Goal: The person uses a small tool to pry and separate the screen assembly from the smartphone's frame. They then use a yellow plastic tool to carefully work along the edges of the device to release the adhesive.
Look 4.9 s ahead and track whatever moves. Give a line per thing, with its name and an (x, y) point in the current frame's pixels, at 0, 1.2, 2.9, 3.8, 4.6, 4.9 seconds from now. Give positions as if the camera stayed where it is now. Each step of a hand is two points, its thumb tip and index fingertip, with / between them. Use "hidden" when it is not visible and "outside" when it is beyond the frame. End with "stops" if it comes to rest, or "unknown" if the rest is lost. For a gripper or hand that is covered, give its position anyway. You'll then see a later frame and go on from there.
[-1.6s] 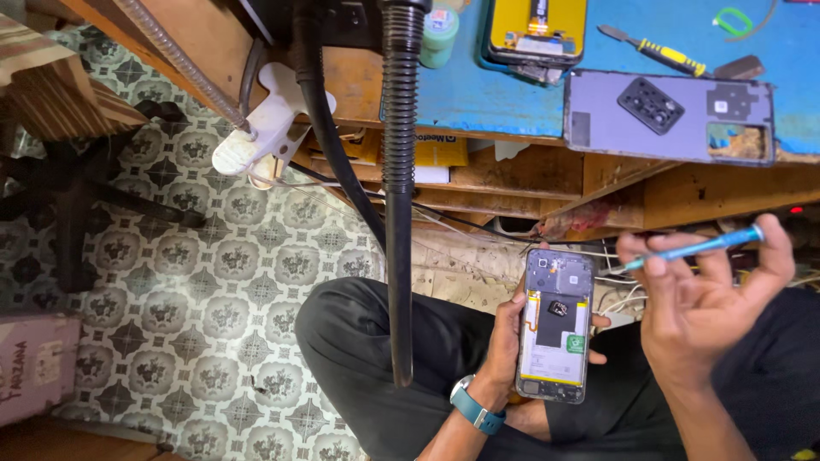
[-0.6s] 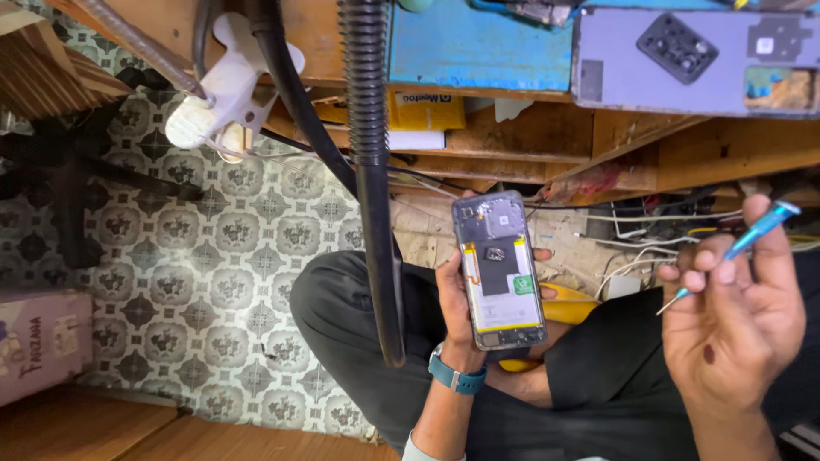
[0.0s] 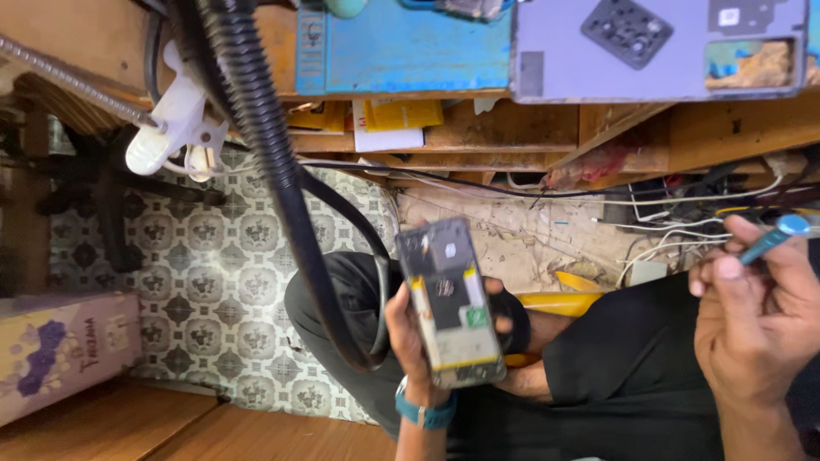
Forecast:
smartphone with back cover removed: (450, 302) (532, 309) (546, 287) (545, 281) (533, 263) (537, 262)
blue precision screwdriver: (766, 243) (599, 313) hidden hidden hidden hidden
thin white cord: (272, 152) (272, 152) (272, 152) (272, 152) (272, 152) (204, 186)
small black phone component: (442, 287) (551, 292) outside stops
left hand: (399, 284)/(462, 258) (493, 279)/(541, 275) (505, 253)/(575, 229) (500, 246)/(571, 231) (480, 209)/(555, 186) (487, 210)/(567, 192)
right hand: (723, 264)/(735, 246) (574, 312)/(593, 279) unknown

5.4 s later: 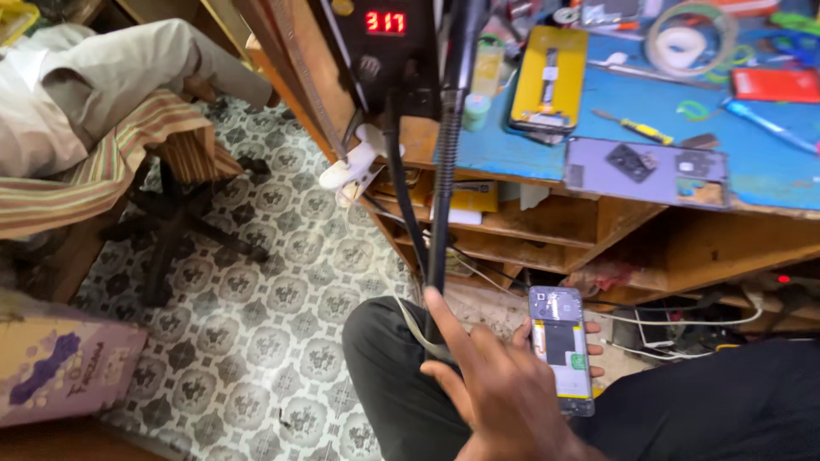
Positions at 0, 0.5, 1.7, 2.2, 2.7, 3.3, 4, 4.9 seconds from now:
smartphone with back cover removed: (561, 348) (564, 337) (561, 350) (575, 365) (564, 367) (579, 365) (576, 374) (579, 353)
thin white cord: (410, 320) (419, 256) (474, 288) (515, 260) (446, 295) (442, 300) (428, 296) (428, 296)
left hand: (527, 306)/(594, 316) (528, 310)/(589, 314) (533, 325)/(570, 312) (572, 343)/(566, 311) (543, 331)/(564, 312) (558, 328)/(563, 317) (558, 333)/(594, 327) (529, 337)/(570, 296)
right hand: (424, 374)/(440, 307) (494, 293)/(478, 259) (704, 452)/(662, 418) (714, 314)/(711, 302) (606, 330)/(605, 312) (589, 331)/(593, 320) (607, 357)/(606, 313) (599, 387)/(625, 377)

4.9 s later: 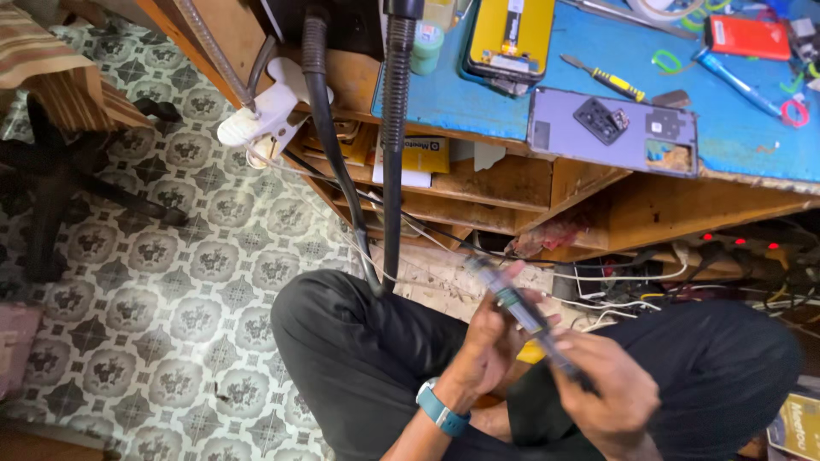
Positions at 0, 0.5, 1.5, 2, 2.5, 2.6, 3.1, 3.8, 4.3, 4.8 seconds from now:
smartphone with back cover removed: (528, 320) (504, 306) (494, 297) (488, 296) (484, 292) (483, 292) (480, 292) (496, 303) (490, 305) (481, 316)
yellow and black pry tool: (606, 78) (596, 75) (585, 351) (572, 360) (566, 360) (565, 360) (549, 367) (544, 375) (515, 359) (506, 360)
left hand: (479, 308)/(521, 260) (512, 313)/(501, 265) (508, 301)/(484, 266) (506, 298)/(471, 256) (503, 296)/(463, 257) (504, 294)/(462, 259) (504, 295)/(463, 259) (500, 295)/(480, 266) (494, 292)/(482, 276) (469, 284)/(478, 295)
right hand: (546, 353)/(572, 344) (613, 76)/(616, 49) (566, 346)/(567, 339) (556, 350)/(556, 341) (549, 350)/(547, 340) (548, 351)/(547, 339) (534, 344)/(534, 339) (526, 341)/(527, 334) (507, 327)/(505, 318) (494, 329)/(493, 321)

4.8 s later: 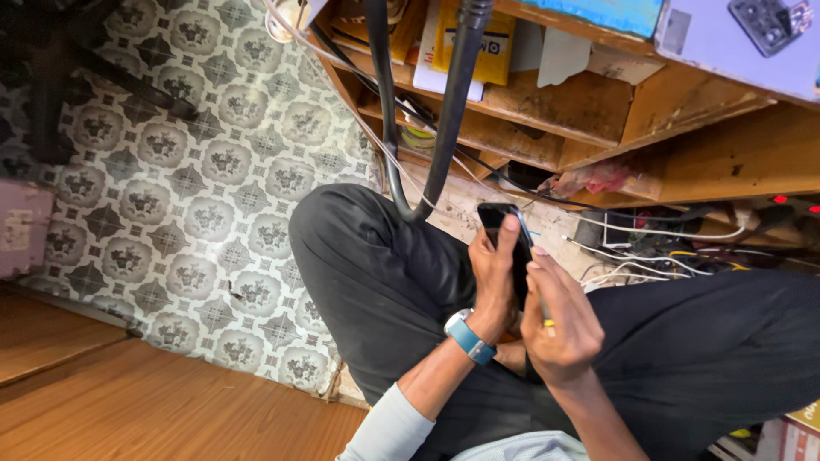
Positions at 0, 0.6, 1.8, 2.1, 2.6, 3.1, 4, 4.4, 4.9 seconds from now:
smartphone with back cover removed: (512, 254) (534, 275) (523, 262) (518, 261) (523, 263) (519, 260) (515, 256) stops
yellow and black pry tool: (543, 305) (606, 263) (572, 303) (558, 313) (607, 324) (590, 333) (597, 347) (589, 345) (573, 348)
left hand: (506, 218)/(512, 232) (526, 229)/(532, 243) (507, 216)/(519, 233) (512, 221)/(518, 231) (501, 217)/(512, 228) (498, 216)/(507, 223) (510, 218)/(501, 212) stops
right hand: (535, 271)/(538, 262) (581, 242)/(581, 232) (558, 284)/(560, 276) (553, 279)/(554, 270) (590, 310)/(584, 301) (575, 317)/(574, 309) (579, 331)/(579, 321) (571, 325)/(574, 317) (561, 315)/(562, 312)

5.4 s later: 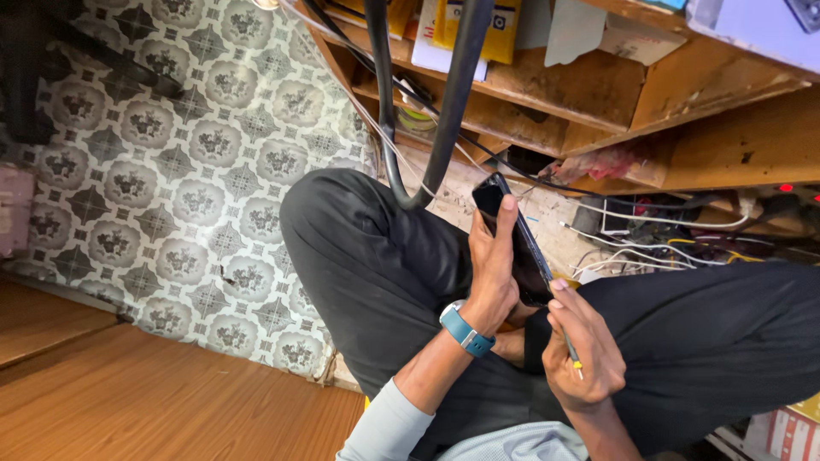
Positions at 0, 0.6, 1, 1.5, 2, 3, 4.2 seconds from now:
yellow and black pry tool: (570, 346) (595, 403) (586, 303) (589, 309) (579, 314) (557, 287) (595, 327)
left hand: (508, 200)/(509, 200) (527, 210)/(511, 206) (531, 212)/(513, 209) (538, 215)/(515, 213) (534, 213)/(514, 212) (530, 219)/(505, 217) (521, 211)/(495, 197)
right hand: (555, 301)/(561, 298) (572, 337)/(579, 331) (568, 285)/(572, 275) (571, 288)/(576, 280) (560, 284)/(565, 279) (546, 254)/(551, 246) (576, 312)/(575, 301)

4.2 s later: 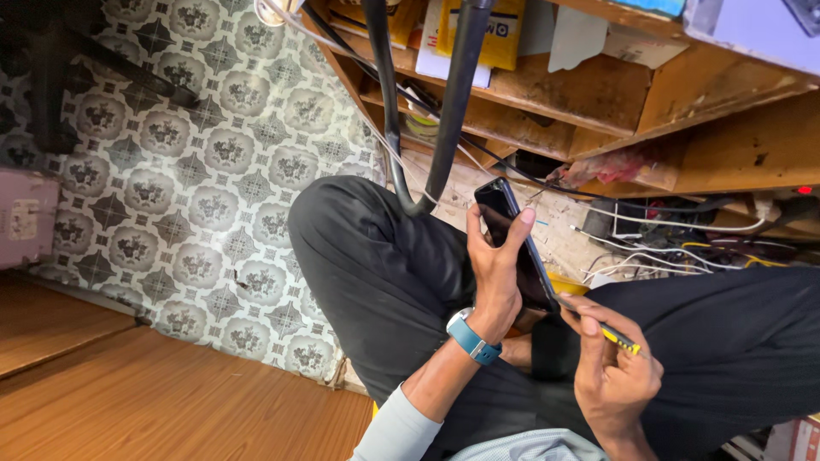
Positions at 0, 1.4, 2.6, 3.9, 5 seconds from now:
smartphone with back cover removed: (519, 246) (526, 250) (525, 260) (506, 301) (515, 324)
yellow and black pry tool: (605, 330) (563, 311) (570, 297) (539, 330) (559, 380)
left hand: (528, 214)/(502, 200) (533, 219)/(524, 214) (525, 226)/(520, 229) (516, 276)/(514, 270) (526, 299)/(520, 283)
right hand: (585, 315)/(585, 304) (551, 272)/(555, 265) (558, 260)/(561, 252) (526, 302)/(536, 295) (543, 335)/(553, 328)

